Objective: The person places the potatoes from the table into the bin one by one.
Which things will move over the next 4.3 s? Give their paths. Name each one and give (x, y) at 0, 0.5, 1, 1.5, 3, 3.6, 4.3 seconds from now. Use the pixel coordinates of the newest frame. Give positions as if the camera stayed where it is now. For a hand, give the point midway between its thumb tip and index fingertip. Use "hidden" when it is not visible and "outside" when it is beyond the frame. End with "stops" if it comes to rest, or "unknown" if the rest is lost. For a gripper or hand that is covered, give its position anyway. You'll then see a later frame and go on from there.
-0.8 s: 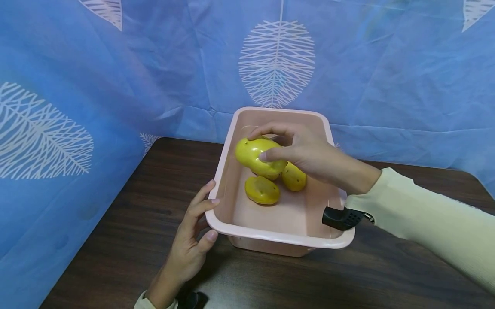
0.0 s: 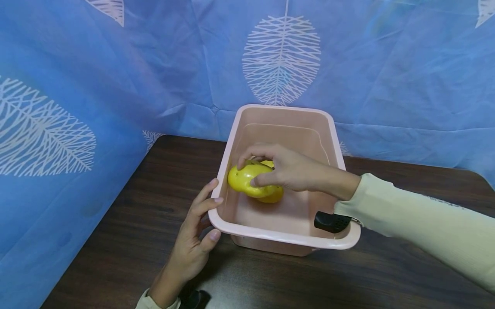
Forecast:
yellow potato: (252, 180) (254, 182) (253, 194) (281, 214) stops
right hand: (251, 176) (252, 175) (256, 178) (258, 174) (284, 167) (322, 163) (358, 178)

